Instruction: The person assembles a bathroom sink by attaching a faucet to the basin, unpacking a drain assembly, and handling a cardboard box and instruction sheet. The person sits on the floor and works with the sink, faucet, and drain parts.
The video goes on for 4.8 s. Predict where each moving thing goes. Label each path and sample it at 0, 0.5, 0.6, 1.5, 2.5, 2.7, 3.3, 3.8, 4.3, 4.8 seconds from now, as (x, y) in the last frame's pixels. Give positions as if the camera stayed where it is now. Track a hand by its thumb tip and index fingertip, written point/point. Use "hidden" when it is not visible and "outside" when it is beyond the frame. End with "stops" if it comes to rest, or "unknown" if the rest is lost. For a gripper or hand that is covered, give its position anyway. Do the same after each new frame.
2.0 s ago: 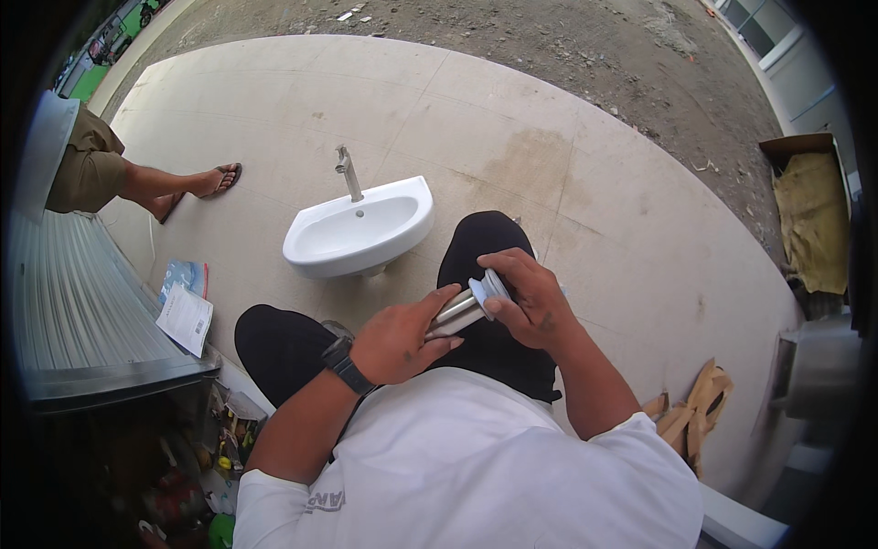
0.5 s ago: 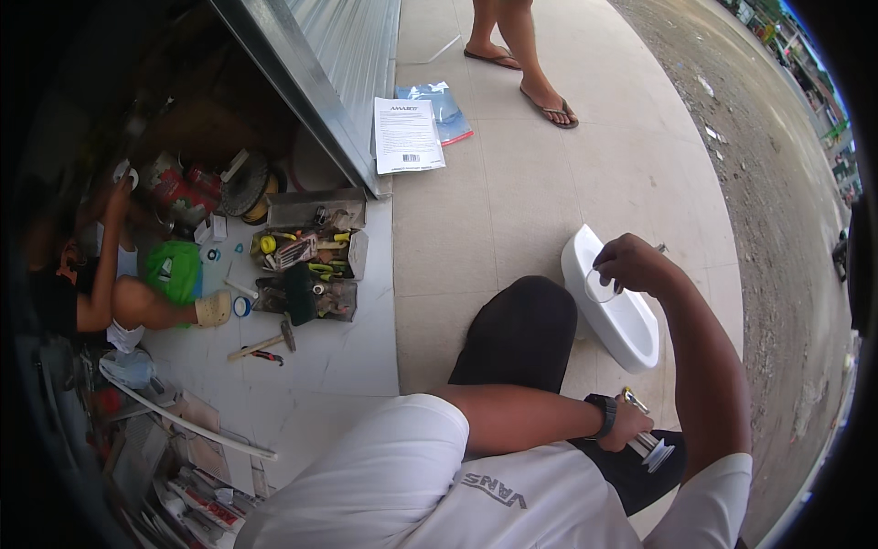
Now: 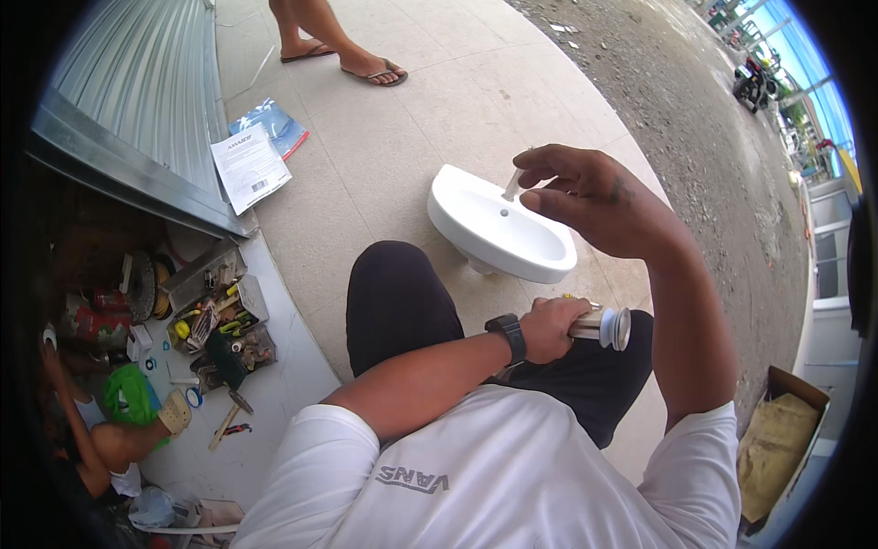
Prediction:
chrome drain tailpiece tube: (579, 324) (564, 311) (561, 312) (545, 326) (578, 332) (587, 329) (591, 328) (594, 329) (582, 325) (577, 307)
chrome drain flange with white gasket: (615, 328) (586, 311) (582, 314) (564, 273) (546, 299) (545, 296) (558, 296) (559, 297) (560, 291) (555, 278)
left hand: (562, 337)/(583, 321) (567, 329)/(581, 302) (566, 334)/(580, 306) (568, 305)/(564, 264) (558, 267)/(548, 284) (562, 277)/(549, 284) (576, 327)/(564, 284) (573, 330)/(566, 285) (570, 316)/(570, 276) (564, 293)/(564, 253)
right hand: (526, 200)/(527, 172) (585, 356)/(611, 290) (577, 349)/(603, 290) (556, 326)/(572, 293) (597, 340)/(584, 347) (607, 340)/(598, 338) (619, 339)/(610, 328) (620, 341)/(613, 330) (607, 332)/(597, 326) (606, 312)/(593, 317)

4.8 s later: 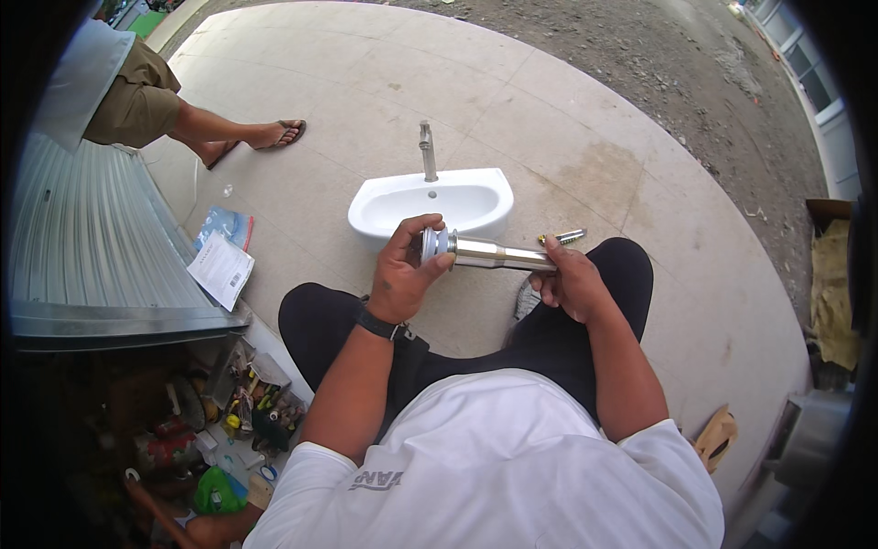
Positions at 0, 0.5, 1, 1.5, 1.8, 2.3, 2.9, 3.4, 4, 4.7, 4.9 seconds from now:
chrome drain tailpiece tube: (503, 257) (502, 254) (499, 255) (501, 250) (504, 256) (504, 256) (507, 257) (514, 214) (480, 218) (491, 221) (490, 228)
chrome drain flange with white gasket: (436, 247) (434, 242) (431, 241) (429, 238) (431, 239) (430, 240) (435, 239) (433, 237) (405, 230) (420, 228) (422, 233)
left hand: (449, 257)/(438, 217) (447, 249)/(437, 212) (442, 244)/(433, 209) (439, 243)/(431, 208) (442, 243)/(433, 208) (437, 241)/(430, 208) (442, 241)/(430, 209) (442, 241)/(434, 222) (427, 242)/(413, 221) (438, 238)/(437, 218) (440, 243)/(437, 222)
right hand: (537, 246)/(530, 257) (537, 256)/(529, 255) (537, 255)/(530, 248) (539, 255)/(532, 252) (539, 251)/(530, 255) (539, 249)/(531, 255) (545, 242)/(531, 261) (543, 203)/(539, 197) (517, 186)/(496, 194) (519, 191)/(512, 212) (520, 212)/(517, 213)

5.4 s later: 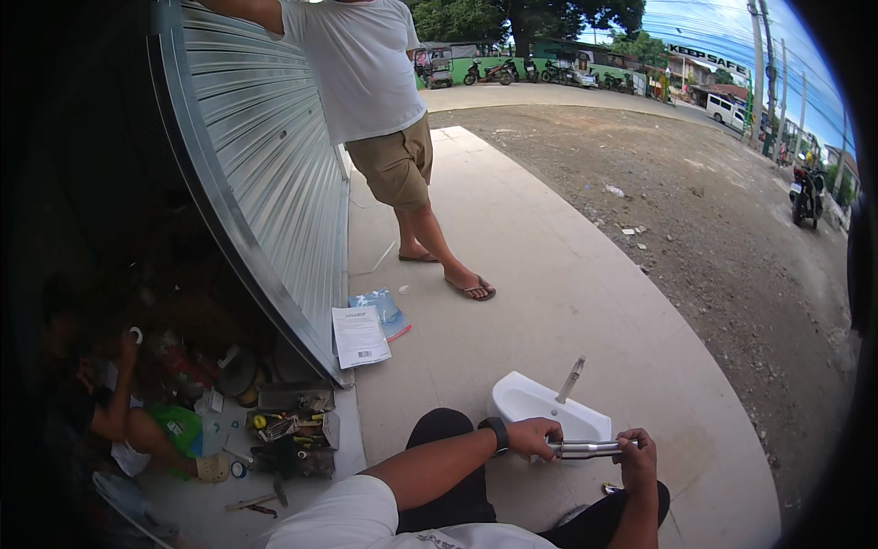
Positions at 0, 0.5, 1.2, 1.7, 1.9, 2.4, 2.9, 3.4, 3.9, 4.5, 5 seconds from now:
chrome drain tailpiece tube: (599, 449) (595, 450) (591, 455) (592, 455) (586, 457) (582, 457) (582, 457) (581, 459) (586, 456) (559, 484) (561, 484)
chrome drain flange with white gasket: (553, 447) (551, 444) (546, 447) (549, 447) (546, 448) (540, 447) (538, 447) (536, 448) (537, 447) (532, 464) (537, 470)
left hand: (553, 460)/(556, 443) (549, 458)/(553, 440) (544, 461)/(550, 442) (548, 462)/(553, 442) (545, 462)/(548, 443) (542, 464)/(546, 443) (540, 463)/(544, 444) (537, 465)/(544, 446) (541, 463)/(545, 444) (527, 478)/(538, 462) (537, 476)/(540, 463)
right hand: (623, 437)/(623, 436) (611, 450)/(615, 448) (610, 457)/(612, 452) (624, 439)/(613, 454) (613, 447)/(609, 457) (608, 452)/(602, 462) (608, 451)/(602, 457) (601, 459)/(600, 460) (599, 463)/(601, 455) (557, 489)/(559, 492) (554, 499)/(567, 478)

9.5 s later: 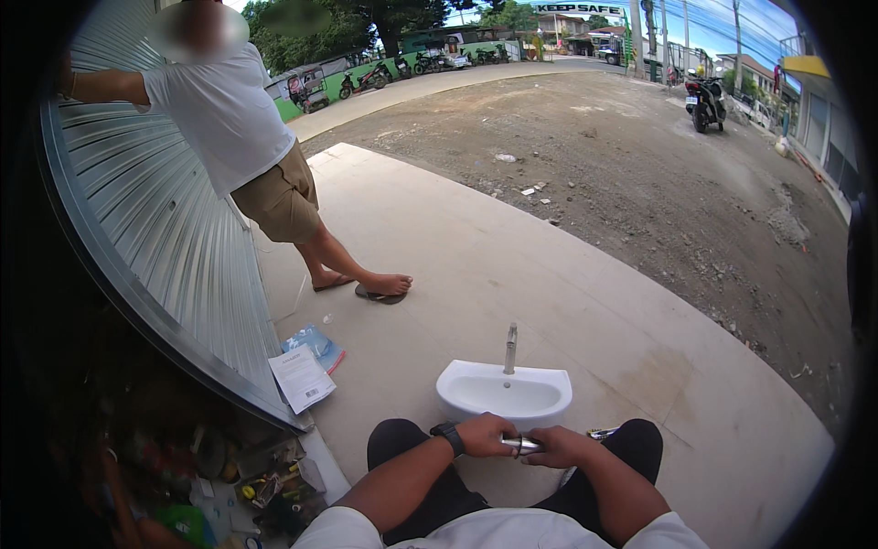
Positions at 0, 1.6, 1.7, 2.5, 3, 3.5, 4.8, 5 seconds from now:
chrome drain tailpiece tube: (540, 447) (547, 432) (547, 432) (551, 436) (557, 434) (558, 431) (550, 421) (547, 421)
chrome drain flange with white gasket: (509, 441) (507, 431) (507, 431) (511, 433) (513, 434) (516, 428) (512, 419) (511, 422)
left hand: (512, 454)/(513, 440) (516, 443)/(514, 428) (517, 443)/(515, 429) (517, 451)/(518, 424) (514, 449)/(519, 418) (515, 441)/(510, 422) (516, 417)/(512, 408) (506, 421)/(505, 411)
right hand: (525, 462)/(526, 443) (523, 440)/(526, 427) (523, 440)/(526, 426) (525, 443)/(530, 430) (531, 438)/(539, 424) (532, 431)/(539, 419) (527, 421)/(534, 410) (523, 421)/(530, 408)

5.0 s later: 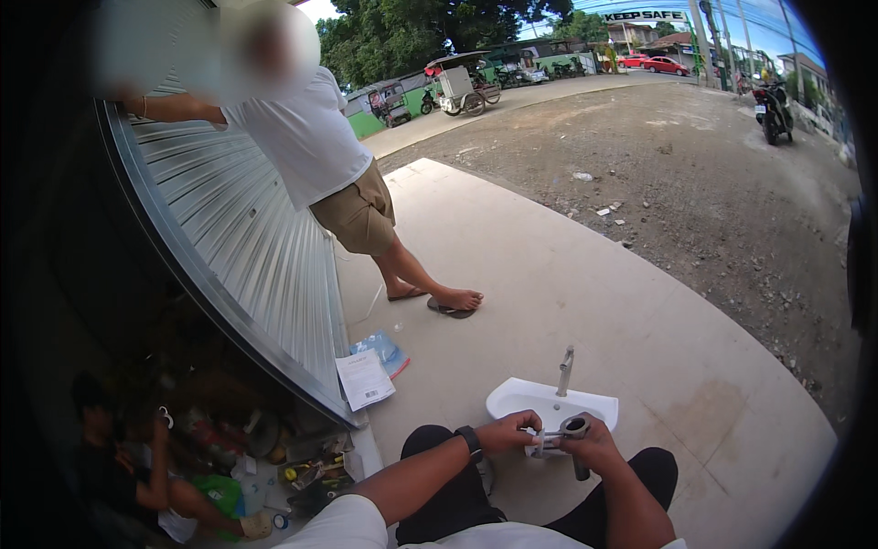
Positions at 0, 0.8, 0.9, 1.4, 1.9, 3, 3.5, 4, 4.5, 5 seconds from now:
left hand: (538, 440)/(540, 430) (530, 453)/(534, 442) (534, 451)/(539, 437) (543, 452)/(550, 434) (541, 454)/(543, 435) (535, 462)/(540, 442) (540, 461)/(546, 442) (541, 461)/(543, 441) (540, 459)/(542, 444) (536, 465)/(543, 446)
right hand: (554, 442)/(564, 430) (545, 457)/(553, 443) (548, 452)/(556, 439) (559, 450)/(567, 441) (556, 449)/(562, 444) (552, 453)/(560, 448) (556, 453)/(563, 446) (553, 457)/(561, 446) (552, 457)/(559, 444) (549, 462)/(557, 451)

